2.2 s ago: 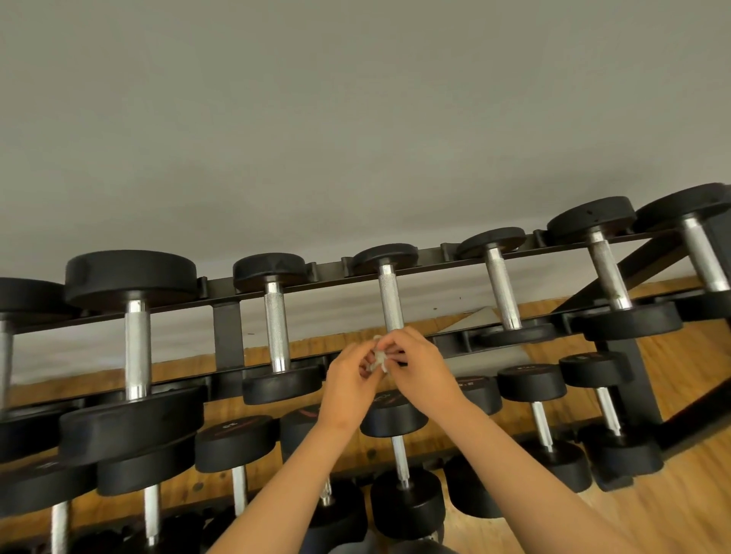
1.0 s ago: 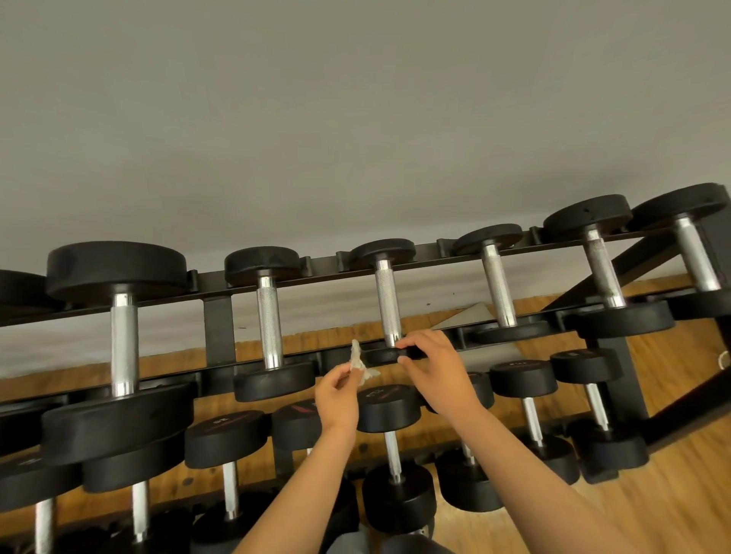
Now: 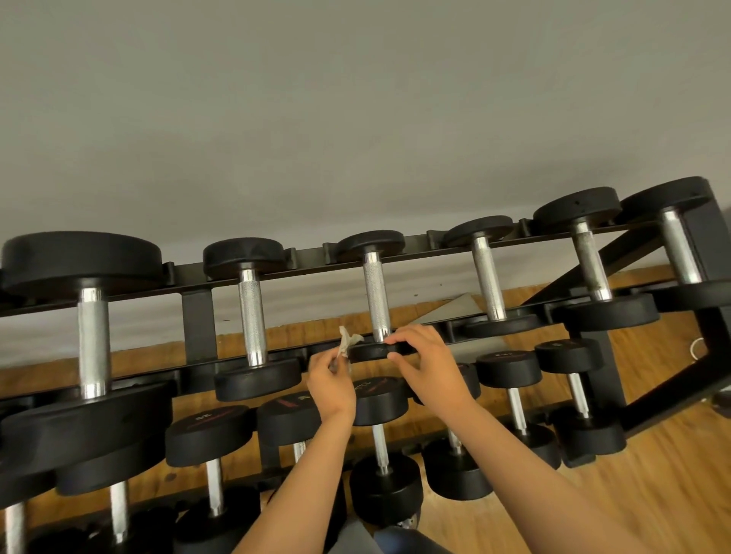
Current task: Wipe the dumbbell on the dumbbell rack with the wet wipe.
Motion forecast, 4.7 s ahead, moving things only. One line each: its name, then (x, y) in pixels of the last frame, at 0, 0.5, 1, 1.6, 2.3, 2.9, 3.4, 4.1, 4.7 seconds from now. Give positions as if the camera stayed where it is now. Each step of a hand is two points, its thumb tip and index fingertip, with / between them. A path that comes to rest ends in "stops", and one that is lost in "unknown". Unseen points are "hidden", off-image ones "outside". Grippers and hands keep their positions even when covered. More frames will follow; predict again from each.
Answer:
crumpled white wet wipe: (347, 340) (349, 349) (397, 341) (523, 313) (527, 320) (529, 337) (526, 326) (525, 319) (533, 320)
left hand: (341, 354)/(342, 346) (346, 357)/(351, 351) (395, 343)/(396, 335) (523, 318)/(531, 309) (519, 327)/(521, 311) stops
right hand: (389, 355)/(383, 341) (392, 354)/(386, 339) (409, 355)/(399, 336) (524, 328)/(521, 312) (534, 319)/(523, 313) (532, 340)/(527, 339) (525, 323)/(519, 316) (527, 327)/(529, 324) (531, 319)/(533, 319)

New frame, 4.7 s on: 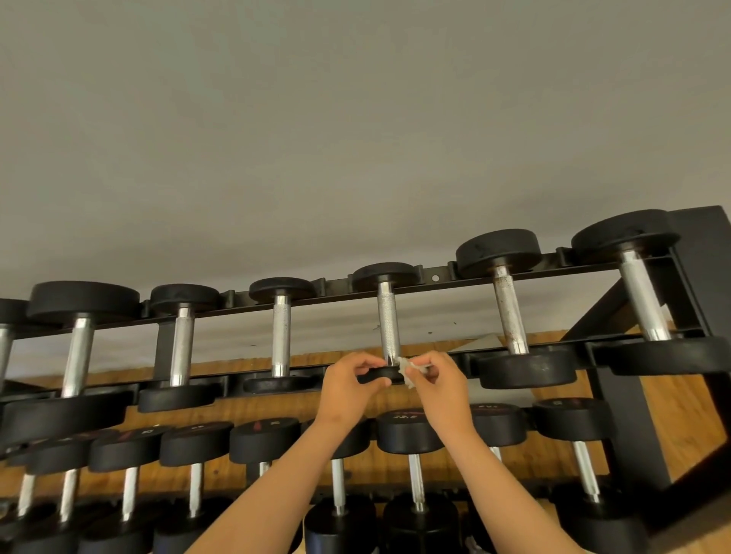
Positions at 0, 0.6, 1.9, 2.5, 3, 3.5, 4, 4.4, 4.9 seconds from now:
crumpled white wet wipe: (409, 369) (416, 369) (422, 366) (419, 366) (425, 368) (405, 365) (368, 374) (371, 375) (381, 377)
left hand: (390, 379)/(389, 361) (390, 379)/(388, 361) (372, 382)/(371, 366) (370, 382)/(368, 368) (372, 382)/(370, 368) (380, 381)/(377, 365) (369, 382)/(368, 352) (380, 384)/(383, 361) (383, 382)/(385, 376)
right hand: (407, 368)/(408, 368) (415, 370)/(417, 372) (426, 367)/(423, 363) (427, 375)/(423, 367) (427, 364)/(424, 358) (404, 363)/(401, 359) (370, 374)/(370, 364) (384, 380)/(376, 360) (389, 377)/(387, 360)

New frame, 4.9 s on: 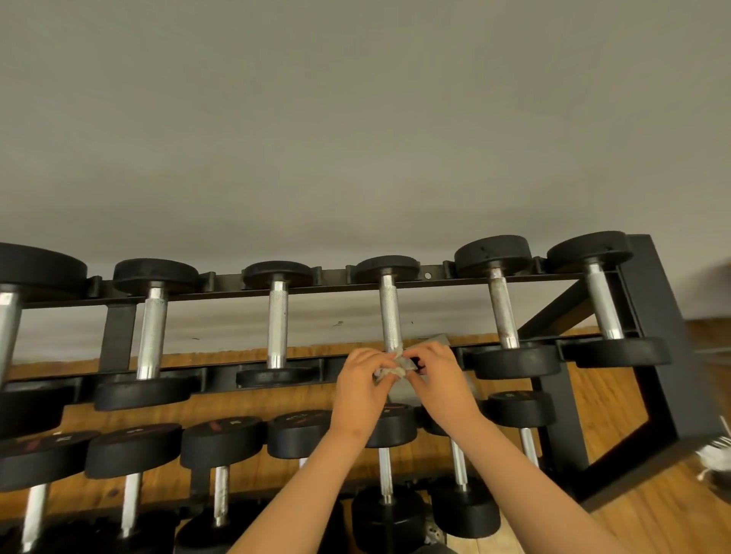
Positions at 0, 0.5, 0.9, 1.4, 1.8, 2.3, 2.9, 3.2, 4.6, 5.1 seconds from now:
crumpled white wet wipe: (395, 368) (390, 372) (379, 367) (363, 356) (360, 361) (360, 368) (362, 371) (365, 371) (420, 340) (400, 343)
left hand: (398, 373)/(401, 367) (393, 374)/(397, 365) (376, 369)/(380, 364) (357, 356)/(357, 347) (354, 365)/(354, 353) (354, 370)/(355, 358) (356, 371)/(360, 362) (357, 372)/(360, 362) (417, 341)/(418, 334) (387, 360)/(365, 357)
right hand: (402, 369)/(399, 352) (402, 372)/(401, 350) (403, 371)/(402, 352) (401, 368)/(402, 351) (402, 367)/(404, 351) (406, 371)/(404, 351) (408, 371)/(407, 352) (413, 371)/(412, 352) (409, 353)/(407, 332) (402, 350)/(404, 340)

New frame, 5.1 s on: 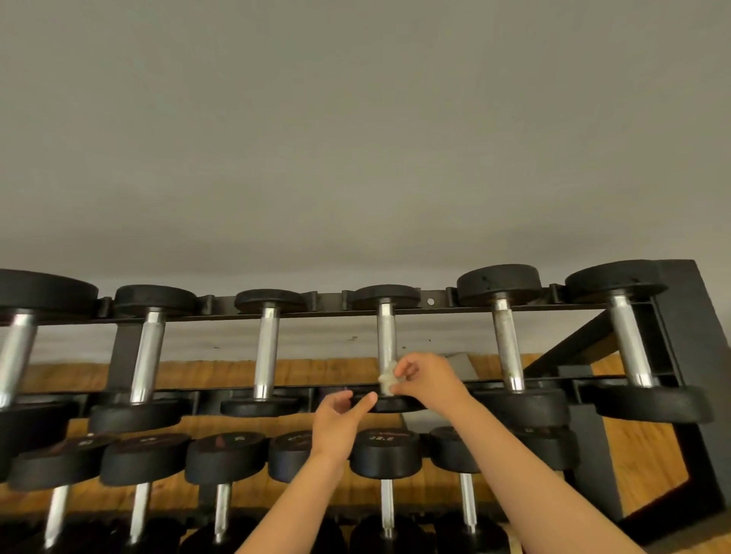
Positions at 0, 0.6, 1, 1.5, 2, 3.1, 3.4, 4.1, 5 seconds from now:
crumpled white wet wipe: (388, 379) (390, 378) (392, 369) (383, 383) (392, 377) (398, 375) (389, 379) (389, 377) (401, 353)
left hand: (373, 397)/(354, 391) (390, 399)/(354, 384) (404, 392)/(359, 377) stops
right hand: (390, 387)/(393, 376) (387, 385)/(393, 375) (389, 375)/(396, 371) (384, 384)/(388, 380) (393, 381)/(397, 378) (388, 385)/(392, 383) (376, 389)/(383, 386) (378, 384)/(388, 379) (385, 355)/(394, 344)

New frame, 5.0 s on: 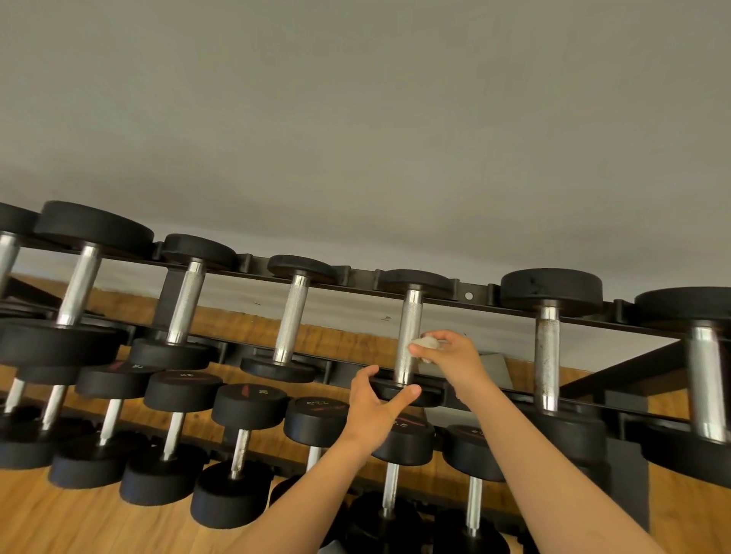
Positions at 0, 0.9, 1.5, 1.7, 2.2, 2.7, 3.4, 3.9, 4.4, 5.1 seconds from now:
crumpled white wet wipe: (425, 345) (420, 311) (434, 302) (428, 303) (428, 312) (421, 336) (421, 365) (423, 363) (396, 357) (415, 337)
left hand: (419, 388)/(381, 363) (416, 387)/(375, 361) (416, 387)/(375, 360) (416, 387)/(375, 360) (416, 387)/(376, 360) (416, 387)/(379, 362) (417, 389)/(380, 363) (408, 381)/(373, 352) (398, 362)/(397, 351) (413, 342)/(417, 337)
right hand: (406, 343)/(419, 334) (408, 305)/(427, 304) (418, 295)/(436, 299) (414, 301)/(430, 306) (414, 302)/(426, 313) (405, 330)/(417, 339) (402, 371)/(422, 369) (406, 366)/(420, 364) (389, 374)/(391, 349) (401, 387)/(411, 379)

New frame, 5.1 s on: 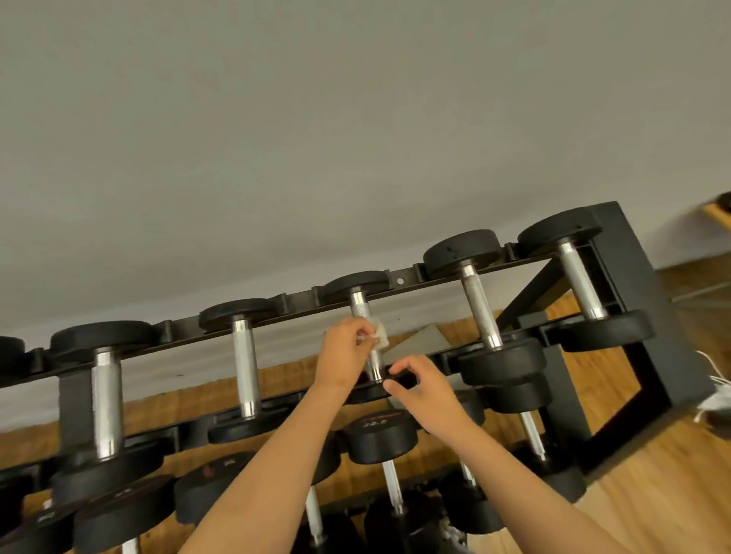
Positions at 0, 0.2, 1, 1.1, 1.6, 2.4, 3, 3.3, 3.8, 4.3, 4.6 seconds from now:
crumpled white wet wipe: (376, 334) (379, 358) (369, 321) (369, 315) (351, 301) (347, 304) (351, 302) (354, 299) (342, 303) (345, 308) (354, 322)
left hand: (376, 338)/(377, 333) (381, 371)/(384, 366) (370, 329)/(370, 322) (370, 320)/(370, 317) (348, 301)/(343, 300) (346, 303)/(345, 297) (358, 302)/(345, 301) (363, 291)/(349, 300) (352, 302)/(348, 304) (355, 307)/(352, 309) (366, 322)/(365, 327)

